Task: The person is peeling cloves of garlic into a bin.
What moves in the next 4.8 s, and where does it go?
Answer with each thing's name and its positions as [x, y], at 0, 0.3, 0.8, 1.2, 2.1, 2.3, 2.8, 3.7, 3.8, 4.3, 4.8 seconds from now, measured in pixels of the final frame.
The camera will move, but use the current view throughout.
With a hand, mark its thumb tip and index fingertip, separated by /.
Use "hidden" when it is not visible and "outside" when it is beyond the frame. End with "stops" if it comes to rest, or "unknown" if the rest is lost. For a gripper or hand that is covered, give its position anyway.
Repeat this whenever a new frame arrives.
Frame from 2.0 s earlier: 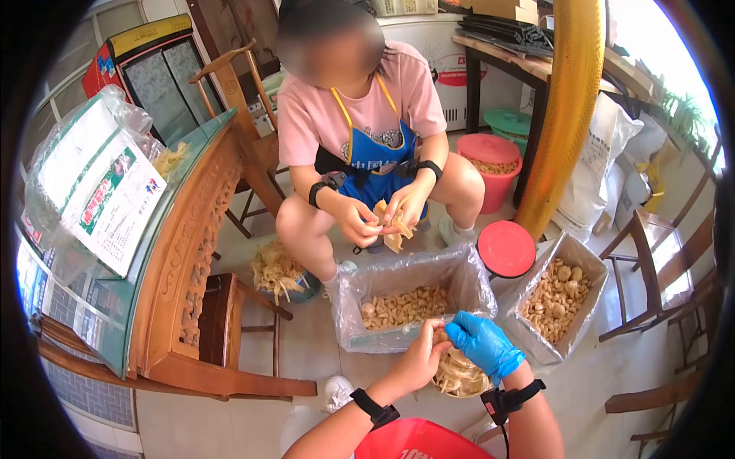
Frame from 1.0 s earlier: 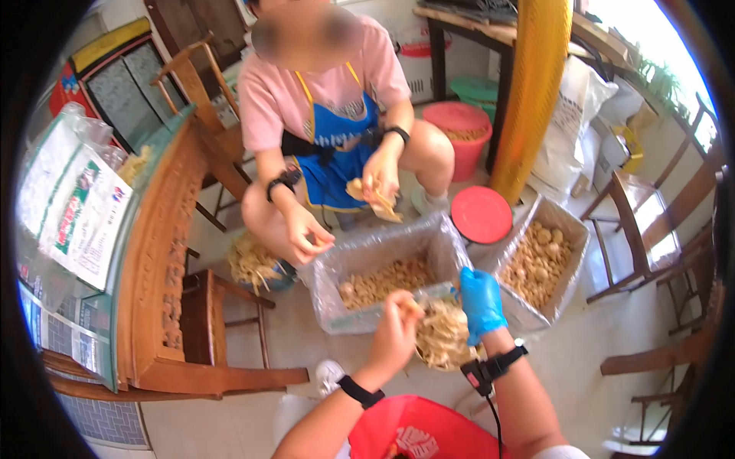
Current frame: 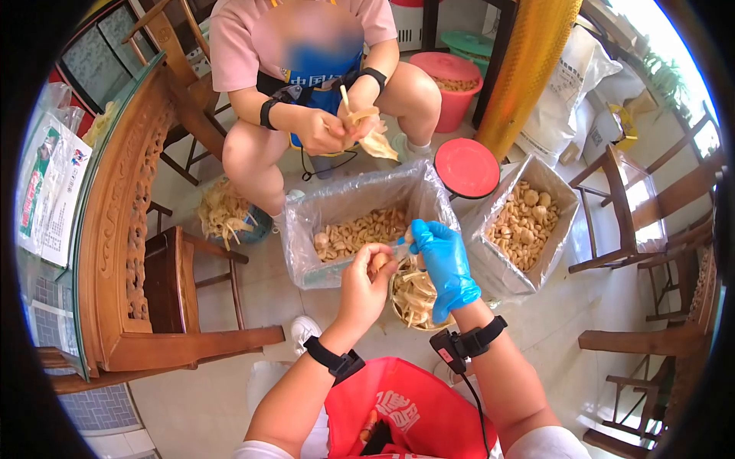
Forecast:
garlic piece with tan skin: hidden hidden hidden hidden [426, 258] hidden hidden hidden [432, 250] [425, 235] [371, 244]
left hand: [392, 265]/[387, 252] [386, 259]/[383, 250] [382, 256]/[381, 253] [383, 256]/[381, 250] [391, 260]/[391, 252] [378, 257]/[375, 246] [378, 276]/[362, 232] [394, 294]/[395, 288] [410, 292]/[414, 272] [409, 259]/[401, 240] [374, 251]/[369, 231]
right hand: [414, 226]/[409, 243] [422, 226]/[424, 226] [388, 255]/[394, 252] [387, 249]/[390, 246] [420, 229]/[410, 243] [436, 233]/[435, 245] [379, 265]/[383, 249] [424, 231]/[435, 236] [429, 221]/[426, 229] [434, 220]/[421, 213] [380, 246]/[379, 226]

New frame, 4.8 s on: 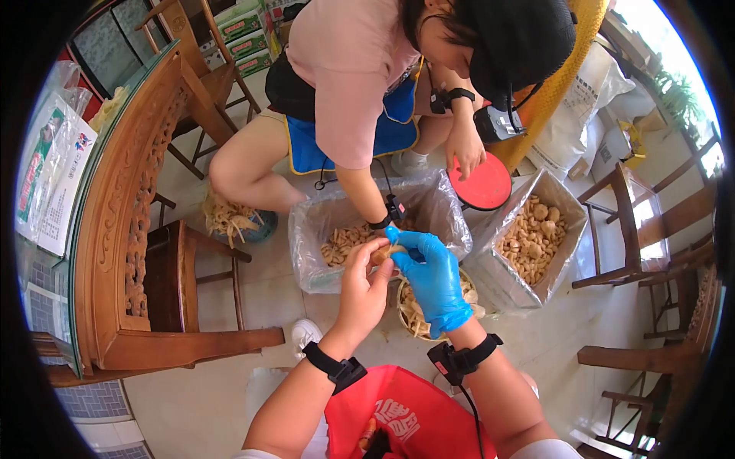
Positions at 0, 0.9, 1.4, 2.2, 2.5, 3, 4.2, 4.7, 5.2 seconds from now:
garlic piece with tan skin: [387, 252] [363, 261] [379, 267] [381, 264] [384, 264] hidden [407, 265] [392, 253] [395, 265]
left hand: [390, 260]/[386, 239] [368, 263]/[362, 250] [383, 268]/[382, 260] [373, 252]/[378, 262] [377, 254]/[384, 264] [384, 264]/[391, 278] [400, 260]/[406, 256] [394, 255]/[395, 250] [390, 260]/[397, 258]
right hand: [397, 255]/[397, 234] [426, 268]/[432, 268] [442, 233]/[449, 221] [382, 276]/[388, 254] [387, 278]/[394, 260] [387, 280]/[397, 278] [424, 241]/[414, 257] [407, 255]/[405, 237] [410, 274]/[409, 265]

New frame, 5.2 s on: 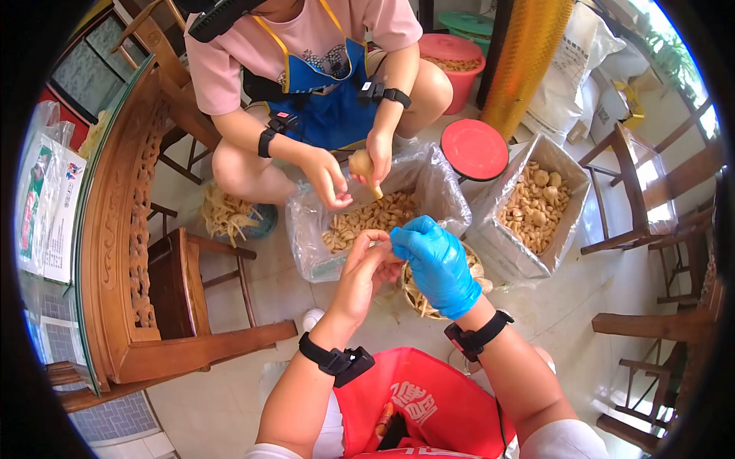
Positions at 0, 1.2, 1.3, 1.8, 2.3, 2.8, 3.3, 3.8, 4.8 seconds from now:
left hand: [381, 241]/[389, 239] [395, 249]/[387, 227] [397, 250]/[388, 228] [393, 253]/[389, 233] [381, 251]/[381, 241] [380, 250]/[380, 244] [387, 243]/[383, 241] [389, 246]/[382, 244] [395, 252]/[391, 247]
right hand: [403, 254]/[400, 246] [402, 254]/[396, 231] [404, 251]/[398, 231] [402, 239]/[404, 233] [397, 236]/[402, 241] [391, 238]/[397, 247] [395, 237]/[405, 248] [392, 236]/[393, 235] [402, 240]/[409, 236]

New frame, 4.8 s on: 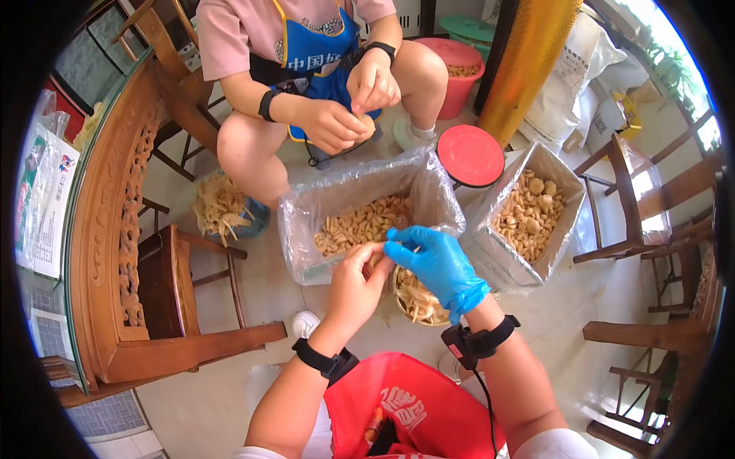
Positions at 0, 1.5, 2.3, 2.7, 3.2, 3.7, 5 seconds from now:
left hand: [389, 258]/[384, 253] [383, 258]/[389, 250] [381, 257]/[391, 269] [382, 249]/[389, 258] [383, 250]/[383, 235] [375, 253]/[367, 239] [386, 253]/[383, 246]
right hand: [397, 246]/[403, 242] [386, 259]/[392, 257] [385, 262]/[386, 253] [384, 246]/[390, 239] [409, 227]/[405, 235] [390, 235]/[392, 214] [390, 243]/[399, 245]

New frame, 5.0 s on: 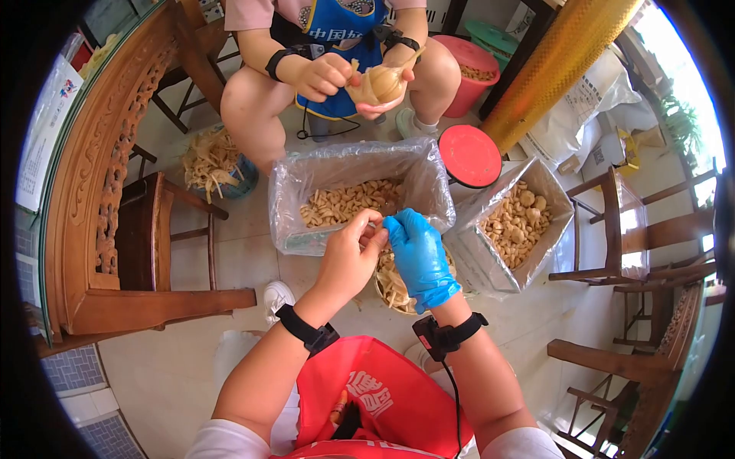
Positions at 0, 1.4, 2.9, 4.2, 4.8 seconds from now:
garlic piece with tan skin: [378, 227] [365, 215] [379, 241] [389, 234] [383, 229]
left hand: [383, 231]/[380, 224] [365, 214]/[366, 206] [379, 234]/[375, 239] [388, 229]/[403, 224] [383, 234]/[385, 220]
right hand: [388, 222]/[396, 226] [429, 208]/[428, 215] [384, 252]/[391, 251] [427, 218]/[420, 231] [415, 232]/[422, 232]

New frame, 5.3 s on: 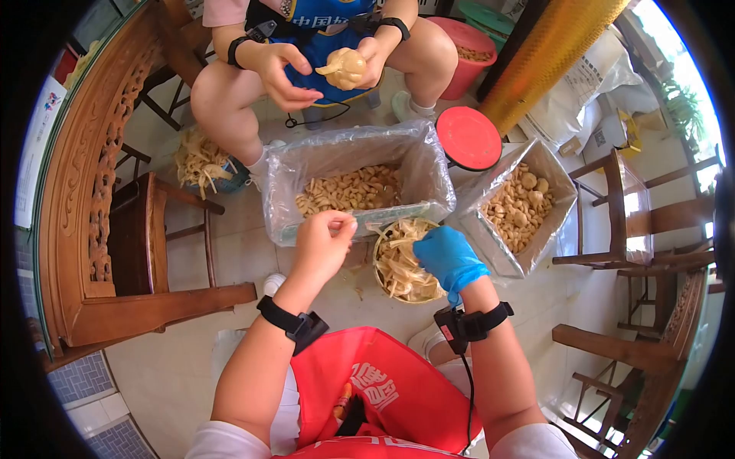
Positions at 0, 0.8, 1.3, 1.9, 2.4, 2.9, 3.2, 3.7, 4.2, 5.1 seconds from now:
left hand: [352, 217]/[353, 212] [318, 292]/[308, 268] [267, 305]/[260, 277] [259, 270]/[262, 240] [286, 241]/[278, 229] [341, 211]/[335, 224] [346, 206]/[341, 219] [345, 225]/[325, 217] [360, 233]/[357, 234] [322, 273]/[313, 256]
right hand: [408, 240]/[413, 248] [392, 232]/[417, 198] [347, 173]/[363, 162] [374, 185]/[388, 181] [316, 171]/[324, 180] [311, 163]/[322, 153] [335, 150]/[336, 153] [360, 147]/[349, 167] [361, 149]/[352, 168] [344, 199]/[343, 172]

